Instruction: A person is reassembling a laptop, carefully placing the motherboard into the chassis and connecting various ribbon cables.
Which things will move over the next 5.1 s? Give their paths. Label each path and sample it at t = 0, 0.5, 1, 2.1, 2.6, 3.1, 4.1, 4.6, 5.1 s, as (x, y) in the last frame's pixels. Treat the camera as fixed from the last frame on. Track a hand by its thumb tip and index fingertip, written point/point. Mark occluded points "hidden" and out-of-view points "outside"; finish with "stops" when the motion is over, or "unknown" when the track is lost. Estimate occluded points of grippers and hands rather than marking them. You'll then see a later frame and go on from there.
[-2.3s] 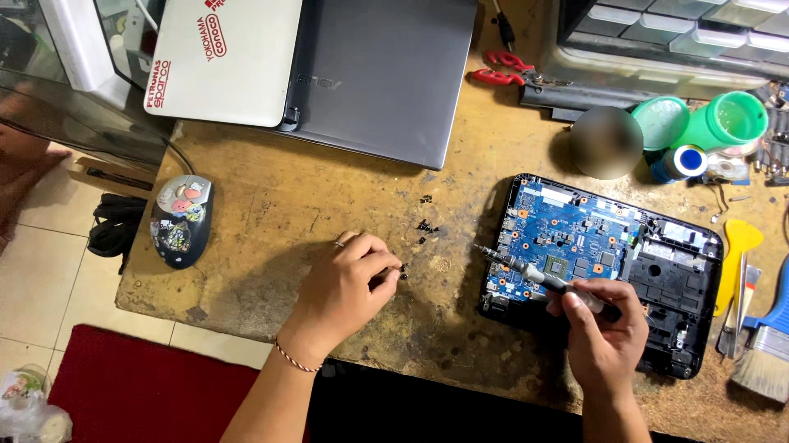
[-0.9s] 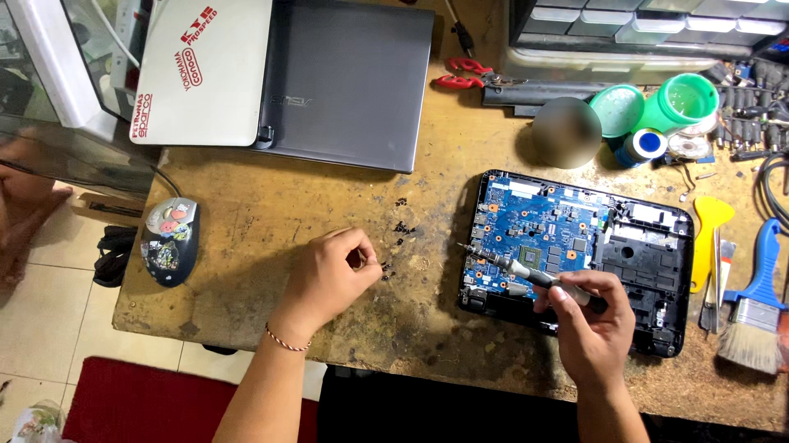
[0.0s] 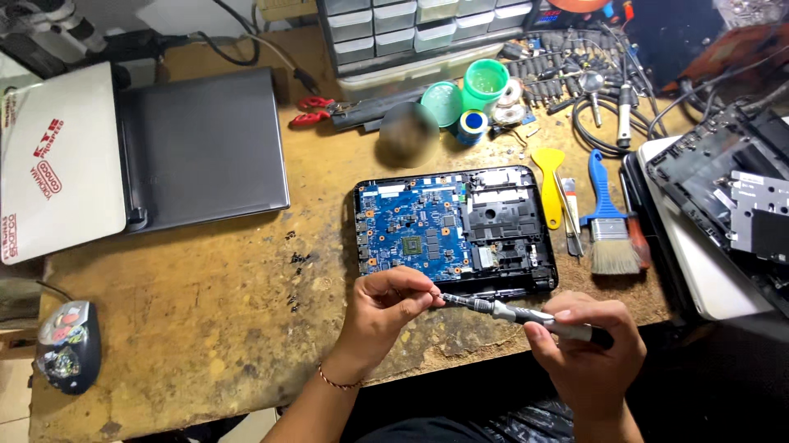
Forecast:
silver and black precision screwdriver: (524, 316) (547, 325) (566, 276) (551, 255) (517, 251) (516, 252) (517, 255) (551, 258) (562, 253)
tiny black screw: (440, 297) (457, 302) hidden hidden hidden hidden hidden hidden hidden
left hand: (430, 299)/(431, 291) (451, 311)/(453, 294) (466, 290)/(482, 255) (481, 286)/(488, 258) (482, 288)/(487, 258) (483, 284)/(487, 259) (483, 287)/(486, 261) (472, 308)/(474, 267) (278, 296)/(279, 290)
right hand: (529, 323)/(566, 321) (550, 334)/(589, 328) (566, 288)/(588, 282) (544, 262)/(552, 250) (525, 248)/(539, 235) (525, 255)/(543, 245) (537, 265)/(532, 246) (533, 266)/(576, 259) (578, 261)/(586, 261)

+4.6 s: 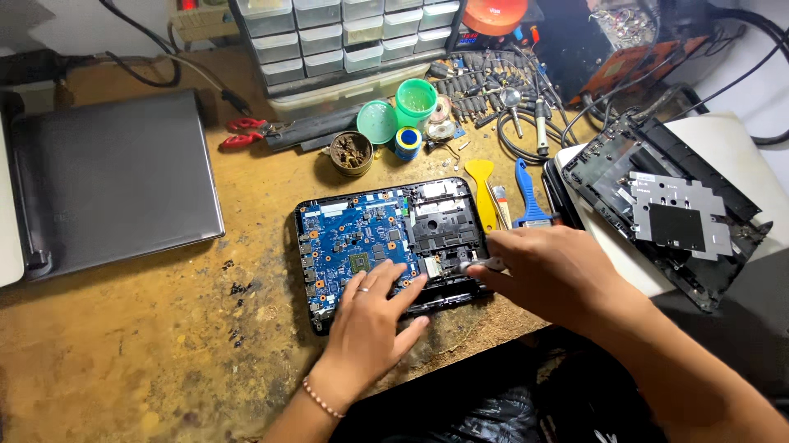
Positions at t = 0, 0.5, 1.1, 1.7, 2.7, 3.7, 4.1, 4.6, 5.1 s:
silver and black precision screwdriver: (488, 263) (499, 256) (475, 255) (467, 254) (436, 330) (371, 305) (354, 305) (334, 315) hidden
tiny black screw: hidden hidden (238, 335) (238, 334) (351, 337) hidden hidden hidden hidden
left hand: (422, 319)/(420, 278) (216, 332)/(218, 325) (231, 339)/(233, 336) (230, 336)/(231, 344) (349, 347)/(343, 339) (300, 329)/(302, 316) (297, 339)/(308, 322) (289, 338)/(299, 302) (298, 332)/(310, 278)
right hand: (474, 272)/(511, 261) (513, 262)/(520, 261) (493, 264)/(500, 261) (488, 264)/(492, 262) (445, 335)/(466, 324) (366, 319)/(378, 302) (356, 315)/(360, 298) (335, 326)/(340, 308) (322, 313)/(305, 302)

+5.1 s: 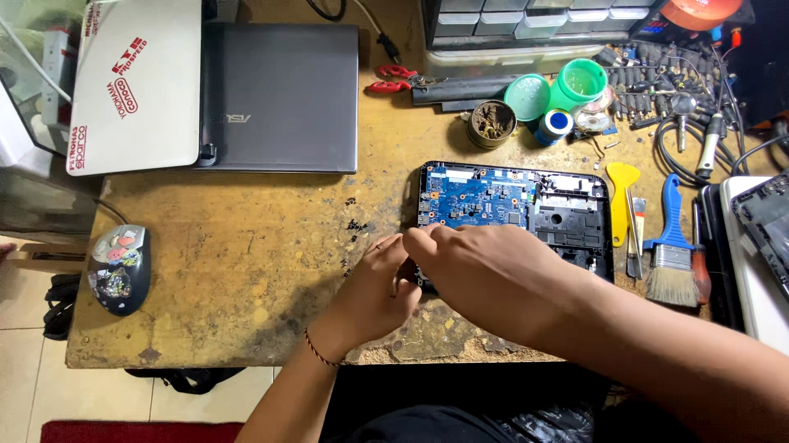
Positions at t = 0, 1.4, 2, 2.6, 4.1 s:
open laptop chassis with blue motherboard: (512, 234) (521, 232) (528, 234) (531, 235) (534, 250)
left hand: (412, 282)/(436, 236) (439, 289)/(398, 206) (440, 287)/(405, 206) (438, 288)/(403, 197) (348, 259)/(349, 233)
right hand: (446, 271)/(432, 257) (426, 274)/(406, 214) (441, 277)/(411, 227) (447, 270)/(439, 241) (443, 287)/(453, 258)

